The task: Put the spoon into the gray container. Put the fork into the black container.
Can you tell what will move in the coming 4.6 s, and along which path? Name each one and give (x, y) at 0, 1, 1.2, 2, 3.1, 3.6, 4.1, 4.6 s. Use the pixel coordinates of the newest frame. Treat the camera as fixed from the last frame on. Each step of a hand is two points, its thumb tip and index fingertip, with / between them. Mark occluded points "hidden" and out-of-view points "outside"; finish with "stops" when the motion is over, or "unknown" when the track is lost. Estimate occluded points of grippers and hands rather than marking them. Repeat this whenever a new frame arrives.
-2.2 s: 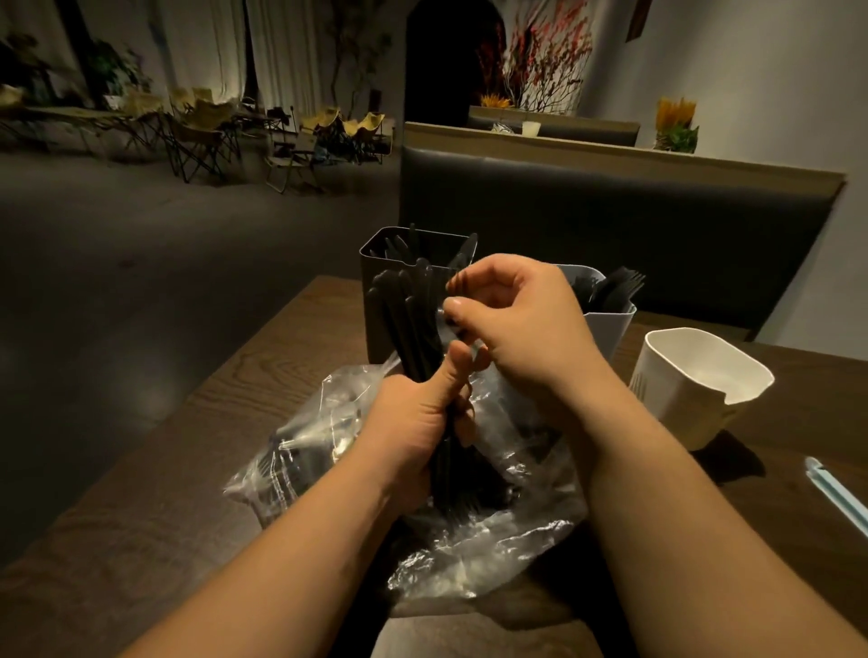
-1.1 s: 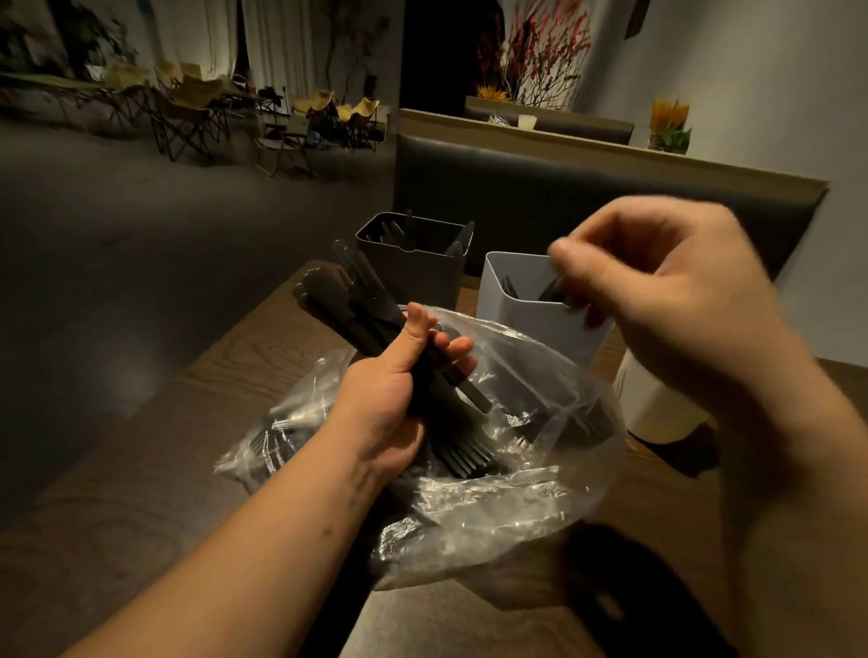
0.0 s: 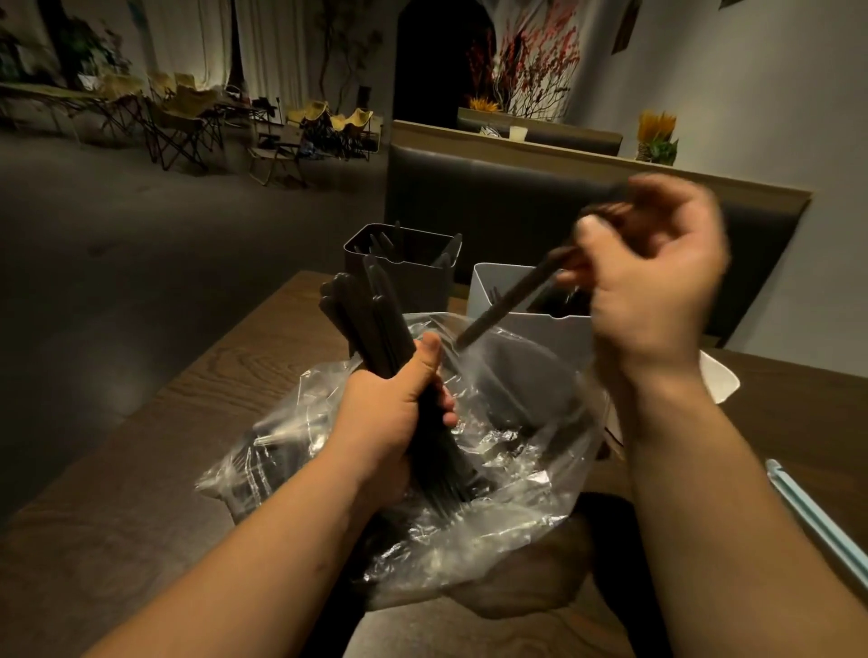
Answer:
bundle of black plastic cutlery: (404, 377) (430, 421) (426, 440) (478, 302) (448, 362) (455, 364) (425, 347) (411, 339)
left hand: (446, 331)/(440, 375) (499, 377)/(462, 395) (497, 392)/(478, 381) (436, 325)/(493, 362) (502, 382)/(507, 365) (504, 391)/(497, 368) (477, 371)/(461, 351) (437, 327)/(459, 355)
right hand: (583, 221)/(624, 187) (481, 358)/(414, 263) (450, 387)/(399, 319) (474, 381)/(504, 395) (523, 396)/(444, 393) (509, 365)/(470, 369) (423, 266)/(439, 289) (458, 276)/(452, 281)

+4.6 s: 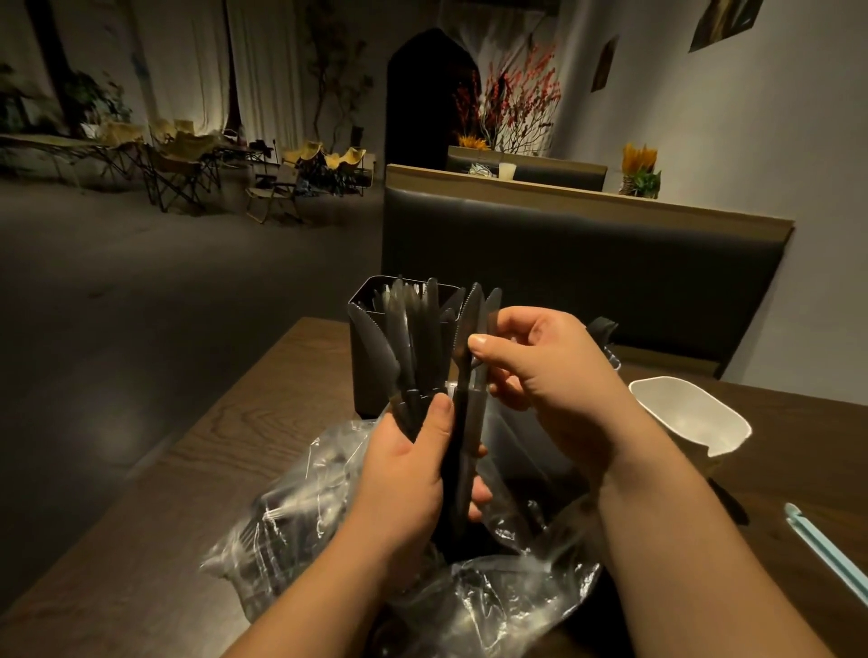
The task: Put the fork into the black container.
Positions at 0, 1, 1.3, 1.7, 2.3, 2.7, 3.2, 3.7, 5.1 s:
bundle of black plastic cutlery: (423, 404) (414, 405) (361, 401) (376, 397) (385, 397) (396, 395) (400, 407) (401, 417) (363, 409)
few black plastic knives: (472, 387) (462, 379) (525, 277) (461, 258) (433, 294) hidden hidden hidden hidden
few black plastic knives: hidden hidden hidden hidden hidden (422, 366) (437, 376) (462, 388) (491, 234)
stack of black plastic forks: hidden hidden hidden hidden hidden hidden (394, 365) (396, 370) (352, 356)
left hand: (449, 394)/(471, 418) (445, 400)/(458, 416) (393, 380)/(426, 418) (398, 381)/(414, 406) (406, 377)/(441, 413) (433, 386)/(435, 391) (453, 403)/(462, 398) (446, 403)/(438, 368) (399, 389)/(422, 378)
right hand: (467, 338)/(461, 343) (459, 338)/(456, 346) (564, 237)/(556, 221) (478, 227)/(503, 176) (426, 288)/(427, 255) (470, 252)/(457, 262) (417, 335)/(415, 336) (460, 330)/(445, 335) (517, 188)/(509, 175)

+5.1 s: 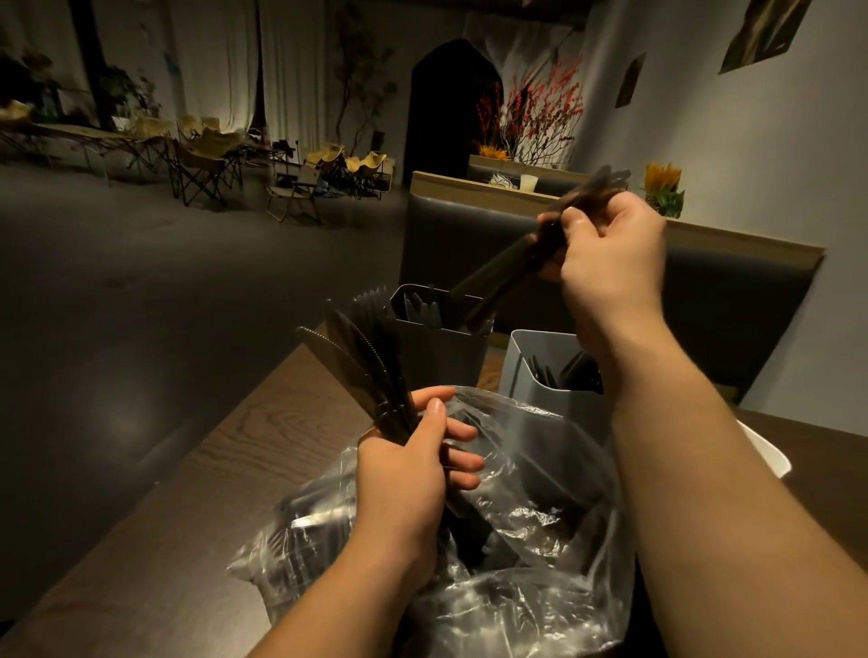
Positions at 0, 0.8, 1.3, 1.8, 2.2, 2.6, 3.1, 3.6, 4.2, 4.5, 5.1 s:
bundle of black plastic cutlery: (397, 421) (424, 407) (474, 425) (462, 423) (441, 424) (456, 429) (489, 439) (503, 437) (500, 429) (488, 422) (494, 424)
few black plastic knives: (536, 251) (448, 321) hidden hidden hidden hidden hidden hidden hidden hidden hidden
stack of black plastic forks: (389, 366) (454, 392) (505, 412) (509, 411) (505, 405) (545, 384) (675, 331) (628, 358) hidden hidden hidden
left hand: (435, 402)/(458, 392) (455, 387)/(471, 397) (510, 415)/(558, 430) (504, 425)/(513, 430) (501, 431)/(493, 423) (507, 437)/(506, 419) (502, 443)/(525, 461) (517, 450)/(534, 439) (511, 440)/(519, 432) (503, 434)/(513, 424) (501, 437)/(513, 431)
right hand: (566, 207)/(559, 194) (449, 321)/(441, 313) (499, 348)/(487, 356) (534, 347)/(521, 318) (514, 338)/(502, 325) (581, 318)/(576, 293) (731, 287)/(739, 259) (633, 327)/(628, 301) (610, 327)/(608, 300) (546, 347)/(539, 329) (533, 356)/(527, 341)

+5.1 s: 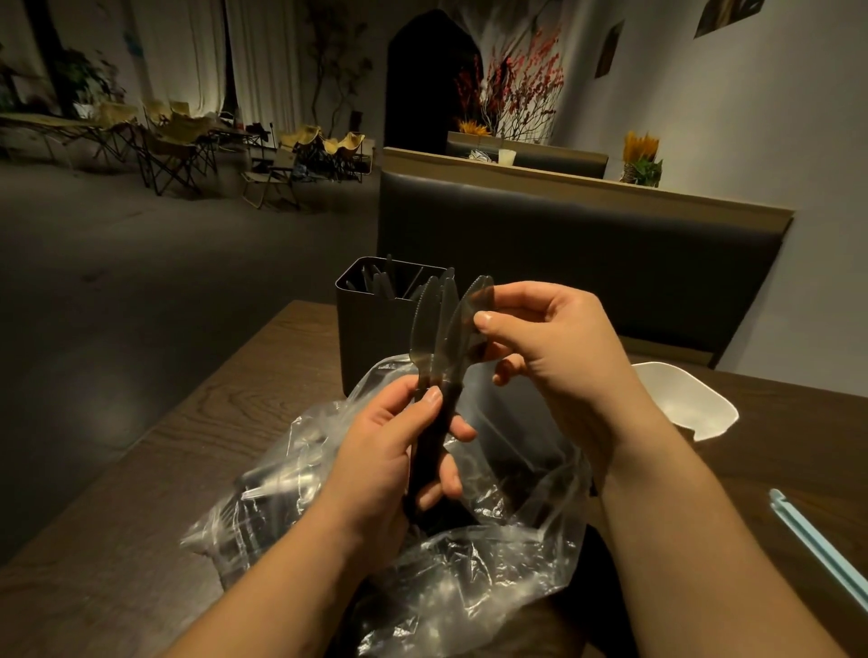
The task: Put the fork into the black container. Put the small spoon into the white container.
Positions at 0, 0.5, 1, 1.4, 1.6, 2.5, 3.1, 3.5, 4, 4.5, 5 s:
bundle of black plastic cutlery: (438, 385) (437, 386) (426, 385) (422, 383) (431, 381) (450, 353) (497, 190) (431, 249) (389, 282) hidden hidden
left hand: (443, 396)/(460, 392) (451, 402)/(460, 393) (436, 392)/(458, 394) (423, 381)/(459, 397) (437, 388)/(465, 413) (456, 391)/(453, 412) (433, 386)/(436, 384) (440, 392)/(440, 391) (438, 392)/(439, 392) (434, 392)/(432, 393) (441, 428)/(454, 423)
right hand: (475, 316)/(469, 301) (477, 305)/(485, 298) (492, 287)/(480, 297) (477, 295)/(469, 298) (467, 308)/(460, 300) (466, 302)/(452, 287) (519, 151)/(522, 138) (443, 225)/(460, 157) (391, 275)/(391, 271) (357, 278)/(381, 241) (464, 337)/(440, 333)

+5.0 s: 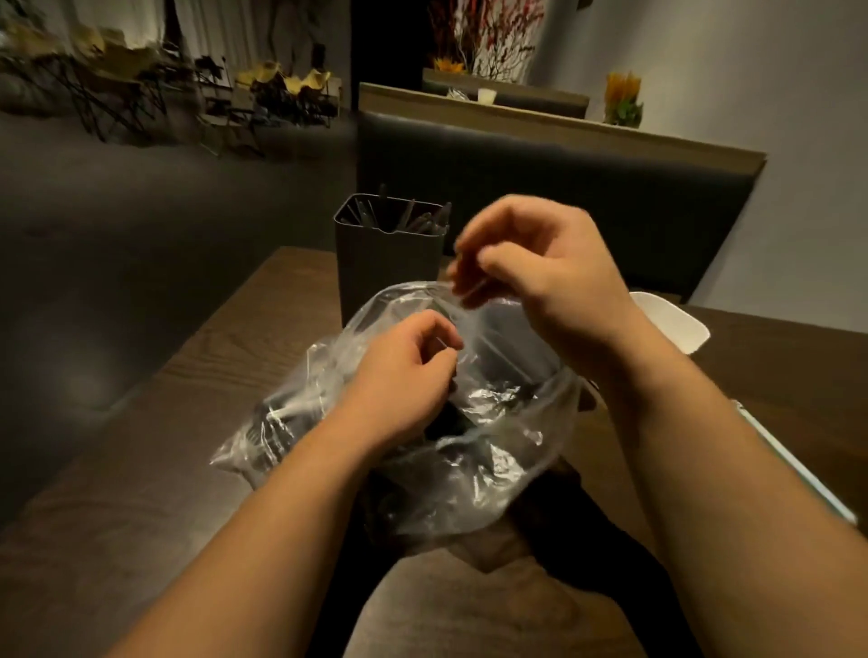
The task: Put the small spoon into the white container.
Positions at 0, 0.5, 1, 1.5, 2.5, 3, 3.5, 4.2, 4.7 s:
clear plastic bag of cutlery: (414, 414) (424, 432) (392, 420) (416, 422) (411, 424) (423, 431) stops
small clear plastic spoon: hidden hidden hidden hidden hidden hidden (514, 430) (531, 395) (531, 391)
left hand: (449, 351)/(461, 345) (470, 452)/(453, 408) (370, 476)/(365, 410) (397, 460)/(412, 396) (440, 420)/(415, 393) (453, 412)/(435, 401) (527, 381)/(515, 386) (535, 379)/(541, 390) (535, 378)/(540, 385)
right hand: (476, 257)/(455, 253) (500, 505)/(485, 374) (446, 465)/(420, 402) (460, 441)/(428, 352) (491, 464)/(483, 460) (506, 452)/(506, 434) (514, 396)/(512, 380) (544, 369)/(538, 363) (539, 375)/(532, 359)

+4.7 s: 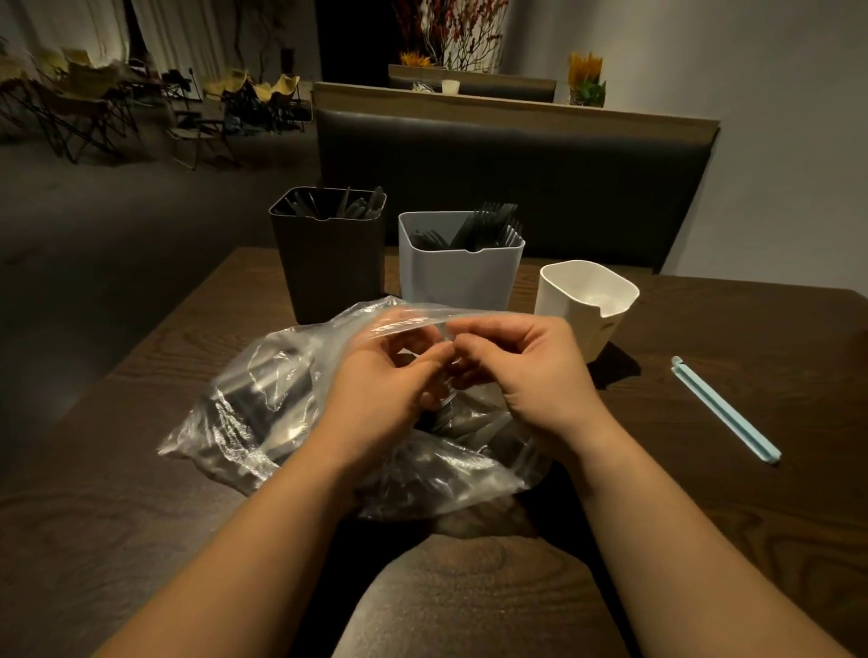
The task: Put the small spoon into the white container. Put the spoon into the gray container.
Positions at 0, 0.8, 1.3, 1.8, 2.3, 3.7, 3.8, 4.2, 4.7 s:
clear plastic bag of cutlery: (359, 414) (359, 414) (359, 414) (359, 414) (365, 410) (366, 426) (376, 426) (376, 421) (377, 431)
small clear plastic spoon: (449, 355) (518, 334) (630, 281) hidden hidden hidden hidden hidden hidden
left hand: (453, 343)/(455, 349) (501, 329)/(515, 336) (500, 351)/(505, 359) (459, 370)/(462, 365) (364, 462)/(336, 462) (339, 394)/(373, 405) (353, 349)/(386, 357) (397, 445)/(409, 317) (404, 373)/(419, 325)
right hand: (457, 340)/(447, 325) (525, 305)/(523, 280) (666, 253)/(663, 242) (625, 276)/(628, 254) (423, 440)/(394, 359) (377, 461)/(331, 387) (388, 454)/(352, 410) (389, 458)/(350, 423) (386, 482)/(375, 452)

